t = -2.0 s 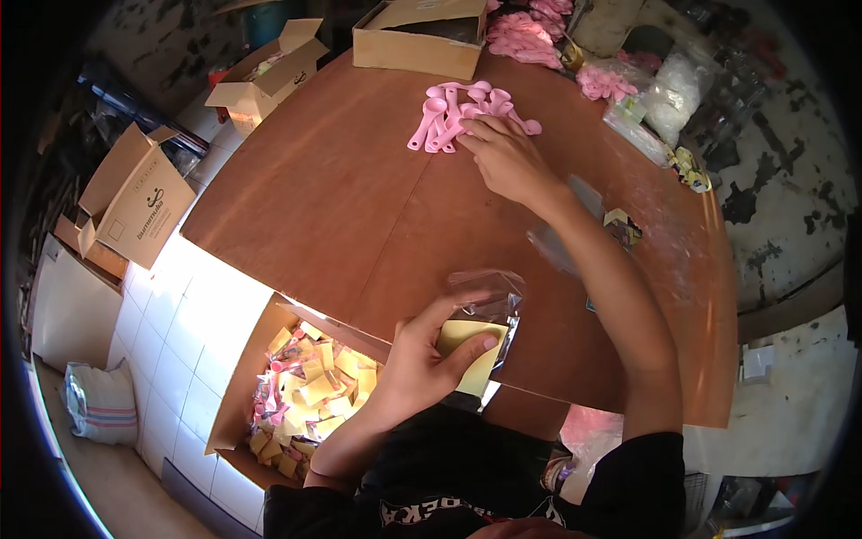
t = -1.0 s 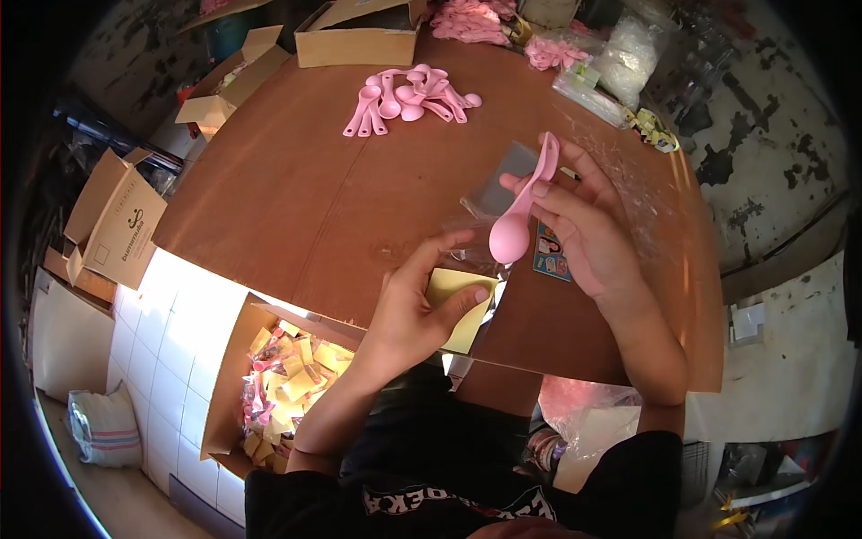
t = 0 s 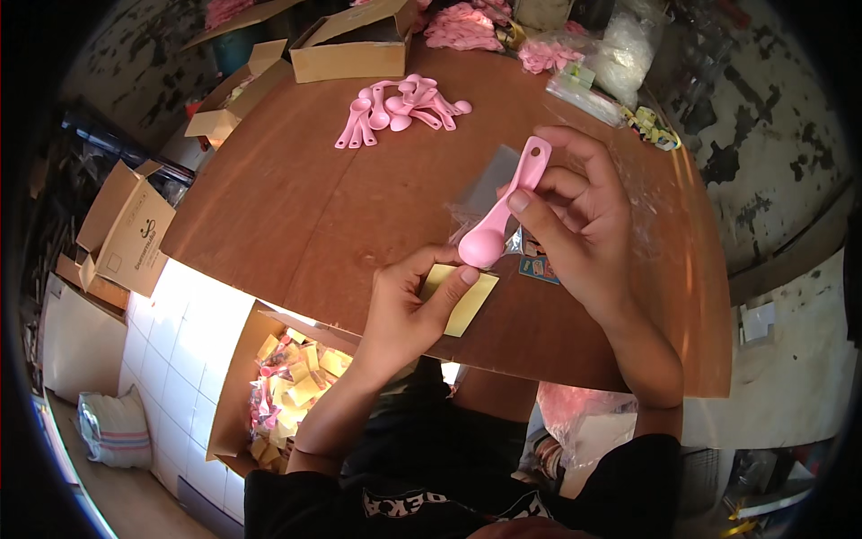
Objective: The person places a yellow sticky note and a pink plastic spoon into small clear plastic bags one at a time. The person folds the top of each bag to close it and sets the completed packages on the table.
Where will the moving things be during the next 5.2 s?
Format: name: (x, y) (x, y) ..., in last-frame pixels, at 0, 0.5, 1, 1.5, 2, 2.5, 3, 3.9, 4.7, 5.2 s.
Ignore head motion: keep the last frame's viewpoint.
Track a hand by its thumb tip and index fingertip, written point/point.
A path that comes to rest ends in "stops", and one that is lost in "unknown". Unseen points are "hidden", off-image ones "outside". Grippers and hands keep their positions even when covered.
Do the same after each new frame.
clear plastic bag with yellow card: (462, 292) (453, 284) (454, 296) (474, 314) (430, 304) (475, 279) (489, 257) (473, 280) (464, 300) (459, 297)
pink plastic spoon: (504, 206) (459, 246) (466, 281) (477, 308) (428, 293) (485, 259) (508, 253) (490, 254) (481, 264) (479, 260)
left hand: (471, 271)/(471, 260) (463, 263)/(459, 233) (463, 292)/(460, 245) (466, 325)/(485, 270) (429, 313)/(389, 234) (485, 270)/(466, 211) (496, 286)/(465, 191) (456, 250)/(463, 238) (435, 262)/(452, 260) (443, 282)/(449, 253)
right hand: (517, 193)/(537, 134) (470, 233)/(471, 211) (485, 239)/(484, 226) (527, 262)/(530, 256) (679, 160)/(669, 155) (568, 223)/(560, 193) (509, 228)/(506, 224) (512, 255)/(506, 244) (512, 274)/(498, 269) (494, 294)/(491, 267)

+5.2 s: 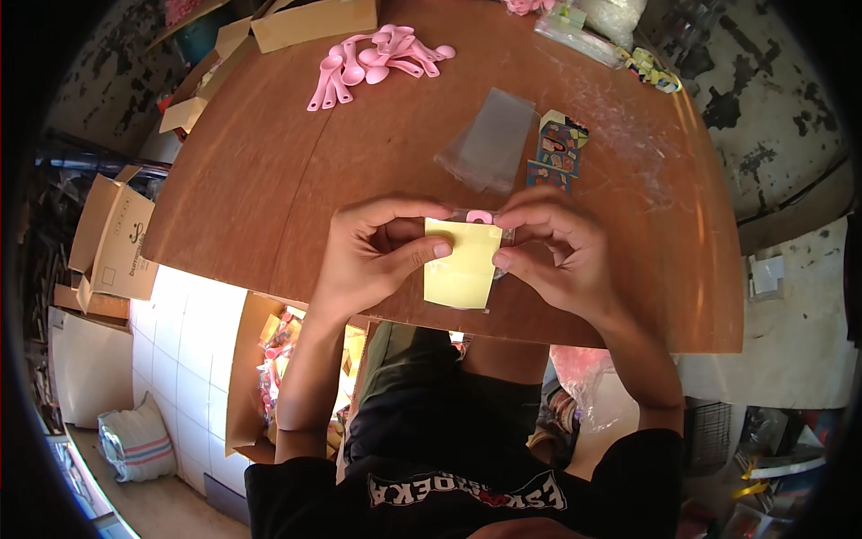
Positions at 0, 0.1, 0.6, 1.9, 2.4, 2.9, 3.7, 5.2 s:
clear plastic bag: hidden hidden (486, 134) (495, 134) (494, 137) (488, 147) (212, 232) (492, 240)
yellow card with printed front: (548, 178) (548, 178) (548, 178) (548, 178) (548, 178) (548, 178) (549, 216) (498, 257)
left hand: (441, 246)/(445, 213) (439, 257)/(441, 216) (330, 403)/(332, 360) (449, 164)/(456, 133) (456, 160)/(461, 124) (463, 147)/(469, 134) (272, 253)/(274, 235) (490, 269)/(492, 227)
right hand: (500, 255)/(495, 226) (495, 262)/(493, 229) (495, 217)/(491, 188) (497, 160)/(496, 165) (508, 155)/(512, 156) (526, 191)/(526, 174) (536, 309)/(557, 244) (543, 239)/(543, 223)

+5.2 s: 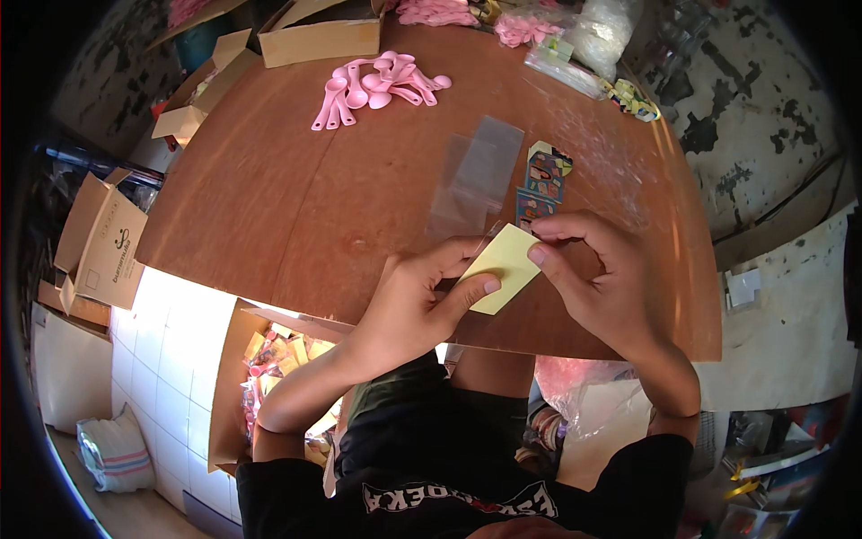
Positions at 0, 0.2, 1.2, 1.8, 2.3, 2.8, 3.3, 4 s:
clear plastic bag: (492, 256) (485, 262) (507, 279) (424, 295) (419, 289) (403, 279) (464, 302) (467, 288)
yellow card with printed front: (501, 268) (483, 280) hidden (406, 325) (402, 316) (397, 304) (459, 331) (471, 322)
pink plastic spoon: hidden hidden hidden hidden (396, 68) (479, 106) (527, 170) (517, 251)
left hand: (488, 283)/(489, 245) (484, 276)/(484, 242) (487, 297)/(490, 263) (419, 310)/(414, 263) (417, 303)/(411, 260) (418, 275)/(399, 219) (479, 293)/(464, 235) (485, 271)/(487, 237)
right hand: (536, 255)/(536, 241) (525, 261)/(522, 243) (495, 305)/(483, 288) (442, 146)/(431, 141) (405, 75)/(392, 68) (505, 79)/(492, 77) (572, 143)/(543, 128) (532, 218)/(509, 231)

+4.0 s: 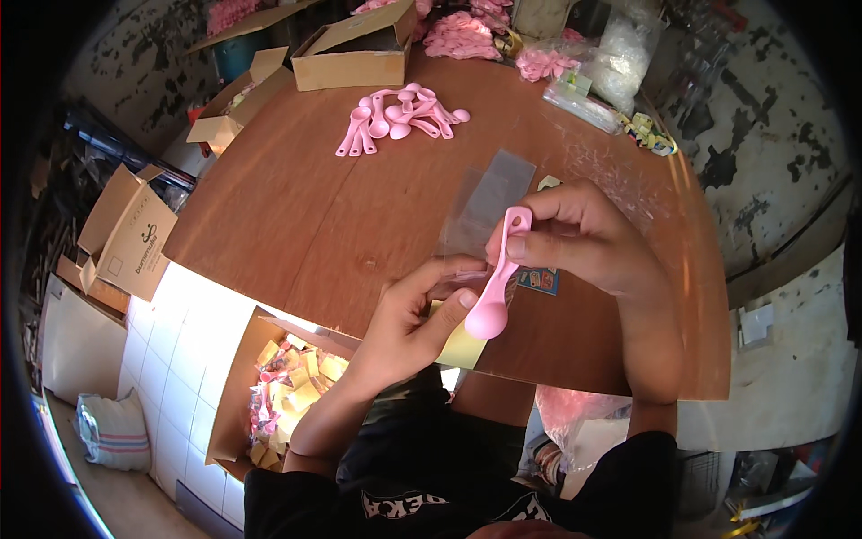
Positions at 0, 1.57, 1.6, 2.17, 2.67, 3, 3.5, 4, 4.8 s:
clear plastic bag: (459, 310) (494, 301) (494, 302) (476, 273) (492, 318) (506, 338) (481, 302) (497, 309) (523, 253)
yellow card with printed front: (458, 341) (483, 321) (485, 322) (479, 309) (472, 348) (468, 371) (470, 348) (489, 350) (512, 271)
pink plastic spoon: (500, 276) (551, 225) (551, 225) (496, 247) (492, 312) (497, 337) (483, 298) (506, 304) (542, 257)
left hand: (476, 296)/(482, 265) (499, 290)/(500, 266) (500, 291)/(502, 267) (488, 282)/(484, 237) (480, 318)/(493, 273) (486, 335)/(506, 300) (475, 294)/(459, 229) (501, 302)/(486, 236) (521, 299)/(476, 180)
right hand: (514, 247)/(495, 258) (593, 188)/(570, 175) (592, 188)/(569, 174) (521, 241)/(527, 197) (518, 279)/(519, 262) (534, 297)/(532, 291) (649, 200)/(647, 195) (664, 192)/(656, 190) (571, 220)/(571, 214)

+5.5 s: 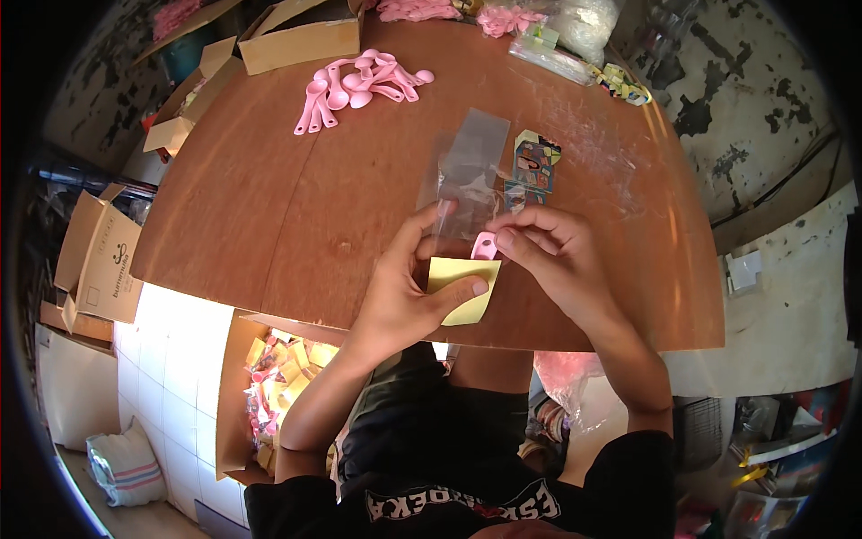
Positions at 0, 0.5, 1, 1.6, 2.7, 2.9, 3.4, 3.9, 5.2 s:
clear plastic bag: (466, 263) (455, 271) (456, 284) (451, 289) (440, 294) (418, 338) hidden hidden hidden
yellow card with printed front: (462, 290) (452, 294) (453, 299) (448, 300) (439, 307) (416, 350) hidden hidden hidden
pink plastic spoon: (485, 247) (474, 247) (474, 248) (468, 254) (462, 258) (436, 304) hidden hidden hidden
clear plastic bag: (450, 189) (450, 189) (450, 189) (450, 189) (450, 189) (450, 189) (441, 191) (446, 184) (442, 264)
yellow card with printed front: (523, 198) (523, 198) (523, 198) (523, 198) (523, 198) (523, 198) (523, 198) hidden (543, 326)
left hand: (480, 274)/(455, 205) (427, 235)/(433, 224) (420, 242)/(425, 225) (405, 254)/(423, 245) (420, 286)/(410, 227) (396, 356)/(390, 294) (361, 417)/(361, 375) (448, 293)/(436, 245) (433, 250)/(424, 211)
right hand: (501, 238)/(492, 226) (493, 237)/(482, 225) (498, 242)/(488, 229) (499, 258)/(483, 251) (471, 296)/(473, 256) (471, 326)/(462, 285) (456, 224)/(458, 221) (465, 208)/(468, 210) (594, 320)/(602, 307)

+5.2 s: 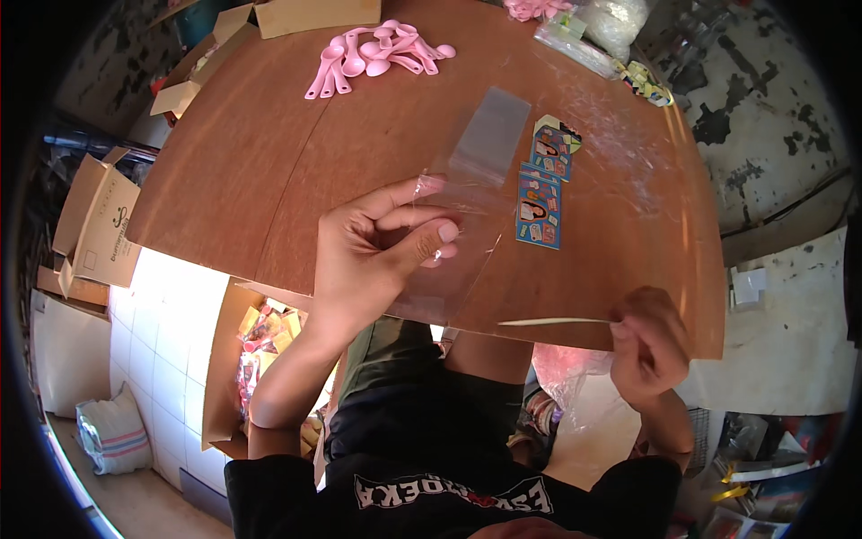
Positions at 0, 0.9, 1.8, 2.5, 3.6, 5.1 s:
clear plastic bag: (455, 243) (489, 271) (489, 242) (461, 248) (326, 218) (352, 235)
yellow card with printed front: (555, 321) (480, 294) (461, 289) (460, 250) (335, 298) (358, 304)
pink plastic spoon: hidden hidden hidden hidden (397, 53) (431, 139)
left hand: (446, 227)/(440, 184) (490, 283)/(495, 236) (492, 233)/(503, 212) (464, 258)/(471, 227) (361, 266)/(355, 221) (384, 258)/(368, 210)
right hand: (608, 320)/(619, 307) (522, 284)/(513, 265) (491, 271)/(486, 245) (515, 251)/(510, 232) (410, 78)/(396, 66) (419, 125)/(414, 106)

